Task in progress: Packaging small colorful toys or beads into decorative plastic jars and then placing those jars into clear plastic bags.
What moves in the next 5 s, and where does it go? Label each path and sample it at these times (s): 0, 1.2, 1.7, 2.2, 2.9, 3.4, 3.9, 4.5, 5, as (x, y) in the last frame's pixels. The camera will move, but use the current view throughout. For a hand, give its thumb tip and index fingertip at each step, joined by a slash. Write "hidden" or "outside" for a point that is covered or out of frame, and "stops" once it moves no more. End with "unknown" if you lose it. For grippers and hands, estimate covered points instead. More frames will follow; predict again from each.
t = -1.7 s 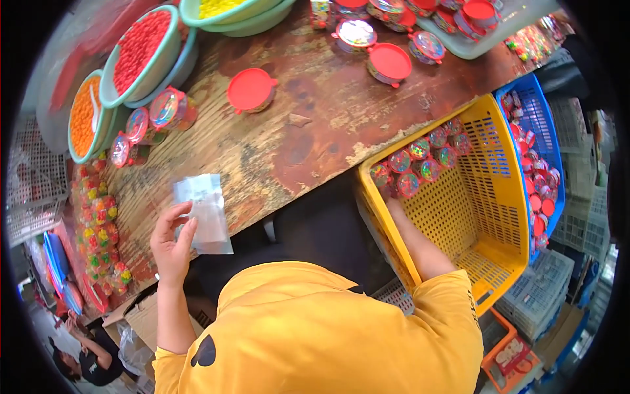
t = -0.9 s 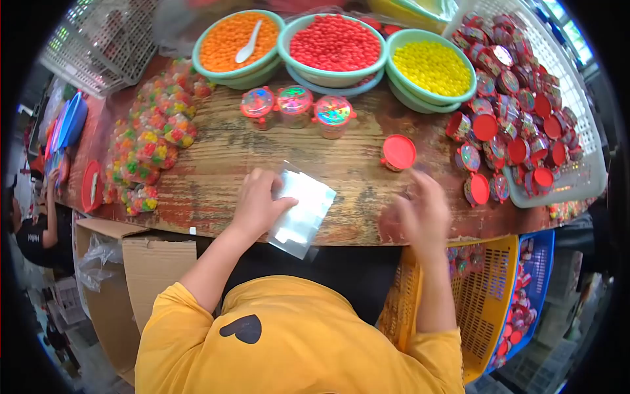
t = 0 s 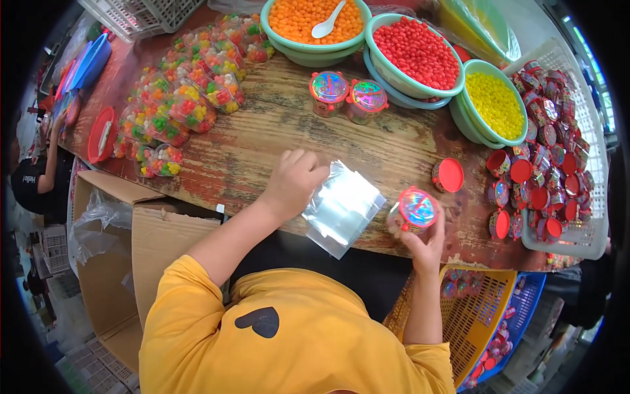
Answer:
bead jar with red clock lid: (413, 212) (421, 247) (411, 253) (415, 259) (405, 270) (421, 247) stops
clear plastic sleeve: (340, 204) (409, 222) (412, 237) (418, 237) (402, 229) (409, 214) (414, 231) (414, 224) (405, 226)
left hand: (323, 180)/(322, 177) (386, 198)/(395, 202) (398, 225)/(398, 227) (402, 213)/(407, 214) (403, 230)/(403, 204) (394, 210)/(404, 204) (392, 210)/(401, 220) (394, 206)/(397, 209) (389, 200)/(409, 196)
right hand: (399, 234)/(423, 196) (433, 269)/(433, 222) (423, 280)/(435, 230) (442, 276)/(430, 233) (410, 302)/(430, 254) (454, 256)/(434, 226) (467, 255)/(437, 226) (461, 260)/(445, 227) (446, 272)/(446, 227)

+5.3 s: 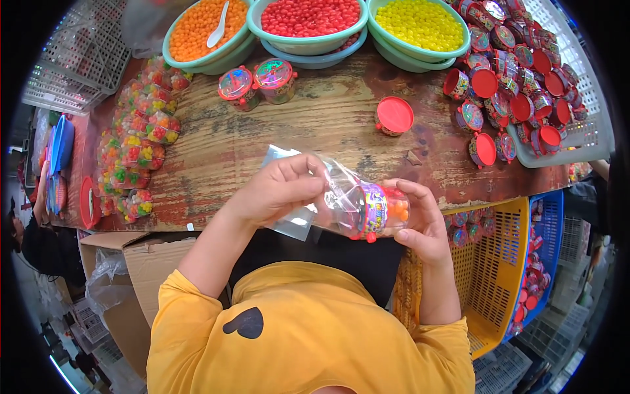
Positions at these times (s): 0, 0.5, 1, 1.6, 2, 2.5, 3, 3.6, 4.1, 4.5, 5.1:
bead jar with red clock lid: (374, 211) (379, 213) (357, 210) (355, 220) (352, 223) (374, 217) (366, 189) (386, 209) (404, 208) (397, 188) (382, 180)
clear plastic sleeve: (340, 197) (295, 145) (342, 178) (349, 177) (352, 173) (334, 185) (342, 183) (394, 191) (418, 192) (397, 188) (382, 177)
left hand: (322, 181)/(329, 183) (284, 145)/(299, 153) (343, 225)/(349, 173) (336, 222)/(358, 180) (334, 180)/(352, 166) (299, 180)/(323, 162) (330, 191)/(332, 185) (381, 246)/(381, 180) (381, 241)/(396, 171) (388, 230)/(392, 164) (400, 234)/(366, 124)
right hand: (398, 233)/(398, 181) (386, 252)/(406, 207) (361, 234)/(371, 243) (346, 235)/(349, 220) (351, 240)/(351, 225) (412, 221)/(384, 181) (378, 221)/(386, 171) (423, 224)/(391, 188) (438, 214)/(392, 178) (436, 203)/(395, 173) (368, 219)/(415, 165)

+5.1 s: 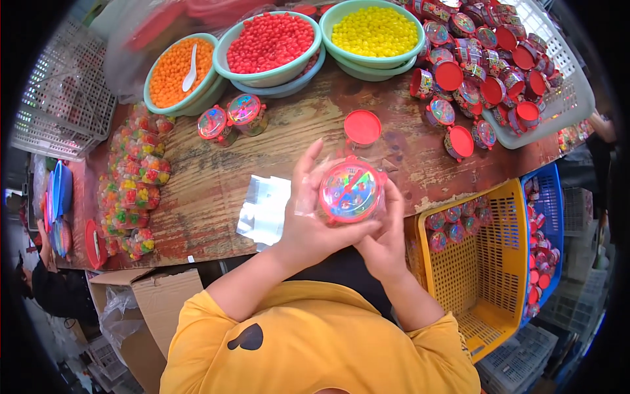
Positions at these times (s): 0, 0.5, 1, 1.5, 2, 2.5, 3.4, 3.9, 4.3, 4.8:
bead jar with red clock lid: (349, 194) (354, 189) (362, 181) (371, 176) (392, 223) (422, 254) hidden hidden hidden hidden
bead jar with red clock lid: (247, 113) (247, 113) (247, 113) (247, 113) (247, 113) (247, 113) (247, 113) (255, 116) (347, 177) (355, 179)
bead jar with red clock lid: (217, 126) (217, 126) (217, 126) (217, 126) (217, 126) (217, 126) (217, 126) (231, 128) (275, 152) (275, 152)
clear plastic sleeve: (349, 191) (350, 189) (352, 173) (370, 171) (392, 223) (422, 254) hidden hidden hidden hidden
left hand: (374, 242)/(324, 145) (368, 236)/(361, 179) (341, 197)/(332, 183) (352, 216)/(326, 184) (377, 240)/(376, 195) (331, 231)/(338, 213) (249, 220)/(228, 197) (239, 152)/(216, 117) (271, 209)/(249, 192) (252, 196)/(243, 186)
right hand: (345, 232)/(382, 174) (399, 206)/(374, 172) (355, 210)/(386, 174) (402, 204)/(388, 164) (388, 239)/(381, 198) (420, 254)/(414, 251) (467, 226)/(473, 216) (262, 134)/(261, 95) (351, 210)/(372, 146) (350, 200)/(363, 160)

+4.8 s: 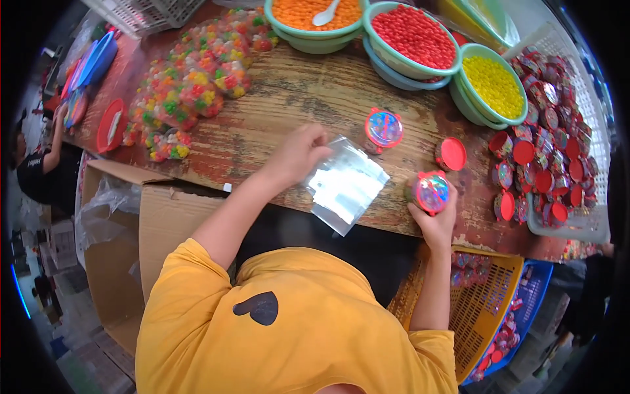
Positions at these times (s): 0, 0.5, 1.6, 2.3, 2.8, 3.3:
bead jar with red clock lid: (429, 192) (412, 194) (422, 224) (431, 222) (439, 243) (454, 302)
clear plastic sleeve: (345, 179) (344, 178) (401, 214) (424, 220) (431, 243) (451, 302)
left hand: (328, 156)/(325, 142) (330, 159)/(325, 155) (387, 198)/(389, 201) (418, 258)/(423, 166) (417, 261)/(449, 216) (387, 209)/(407, 180)
right hand: (412, 206)/(438, 180) (396, 214)/(425, 180) (419, 253)/(436, 206) (433, 250)/(432, 206) (467, 268)/(441, 217) (455, 299)/(454, 292)

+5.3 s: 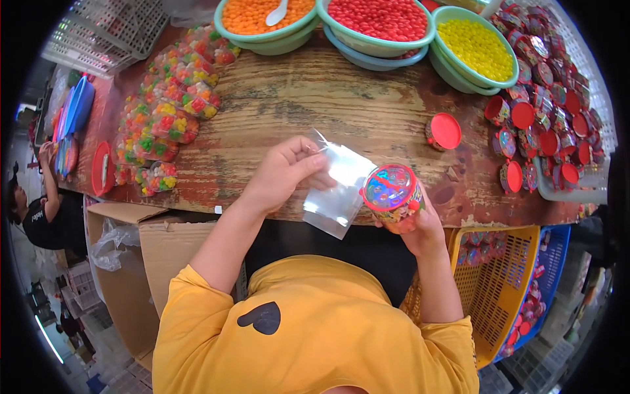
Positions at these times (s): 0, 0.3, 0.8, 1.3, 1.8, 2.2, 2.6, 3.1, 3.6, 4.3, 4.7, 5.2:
bead jar with red clock lid: (394, 198) (407, 224) (407, 210) (428, 216) (498, 265) (430, 275) hidden hidden hidden hidden hidden hidden
clear plastic sleeve: (327, 163) (358, 196) (393, 204) (425, 216) (496, 264) (429, 275) hidden hidden hidden hidden hidden hidden
clear cup of colorful beads: hidden hidden hidden hidden hidden hidden hidden hidden hidden (154, 109) (155, 110) (202, 83)
clear cup of colorful beads: hidden hidden hidden hidden hidden hidden hidden hidden (169, 125) (169, 125) (176, 124) (251, 99)
left hand: (323, 159)/(324, 153) (338, 179)/(370, 169) (375, 220)/(378, 209) (415, 251)/(427, 186) (418, 233)/(452, 186) (347, 192)/(358, 173) (299, 175)/(283, 147) (258, 161)/(222, 128) (141, 171)/(112, 126) (145, 167)/(129, 144) (143, 163)/(136, 153) (137, 162)/(128, 158)
right hand: (421, 216)/(398, 171) (430, 252)/(420, 188) (402, 245)/(423, 187) (465, 249)/(424, 194) (500, 276)/(501, 247) (435, 274)/(432, 269) (480, 266)/(493, 259) (380, 190)/(392, 152) (279, 146)/(262, 108) (156, 108)/(145, 103) (158, 110)/(155, 108) (229, 75)/(226, 70)

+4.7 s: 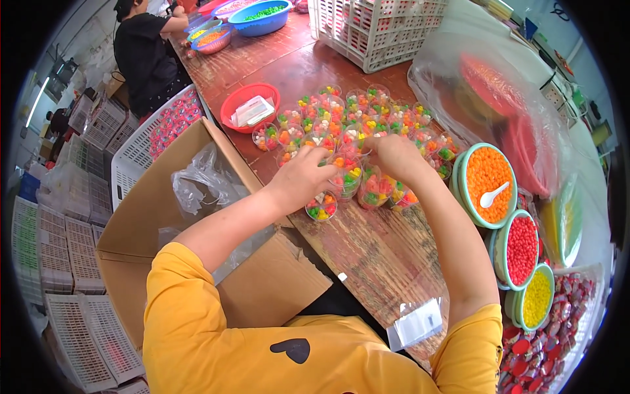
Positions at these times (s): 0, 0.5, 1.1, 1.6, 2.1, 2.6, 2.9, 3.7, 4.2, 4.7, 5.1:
clear cup of colorful beads: (372, 158) (434, 207) (457, 277) (457, 277) (457, 277) (457, 277) (457, 277) (457, 277) (457, 277) (458, 305) (464, 316)
clear cup of colorful beads: (374, 187) (442, 249) (454, 294) (454, 294) (454, 294) (454, 294) (454, 294) (464, 315) (482, 312) (501, 312) (501, 312)
clear cup of colorful beads: hidden (342, 178) (417, 261) (423, 265) stops
clear cup of colorful beads: hidden (320, 172) (416, 293) stops
clear cup of colorful beads: hidden hidden (415, 169) (415, 165) (434, 178) (453, 252) stops
clear cup of colorful beads: (403, 194) (403, 194) (403, 194) (400, 191) (429, 209) (466, 269) (473, 269) stops
clear cup of colorful beads: hidden (374, 191) (374, 191) (374, 191) (373, 187) (397, 248) (402, 243) stops
clear cup of colorful beads: hidden hidden (342, 183) (345, 185) (347, 187) (376, 269) (380, 270) (391, 272) stops
red clock lid with printed band: (483, 332) (483, 332) (483, 332) (483, 332) (483, 332) (483, 332) (482, 331) (468, 316) (485, 311) (506, 312) (506, 312)
red clock lid with printed band: (487, 374) (487, 374) (487, 374) (487, 374) (487, 374) (487, 374) (487, 374) (487, 374) (487, 374) (478, 360) (477, 326)
left hand: (327, 185)/(333, 173) (331, 185)/(329, 175) (400, 299)/(411, 292) (371, 175)/(378, 160) (374, 169)/(373, 161) (376, 253)/(380, 249) (407, 282)/(427, 275) (453, 327)/(478, 294) (463, 320)/(483, 306) (451, 303)/(474, 295) (451, 322)/(475, 295)
right hand: (374, 161)/(370, 152) (452, 228)/(453, 222) (447, 224)/(451, 212) (419, 176)/(425, 170) (443, 196)/(446, 191) (454, 270)/(457, 263) (472, 334)/(498, 316) (462, 331)/(484, 308) (473, 318)/(498, 301) (467, 362)/(491, 351) (468, 336)/(486, 311)

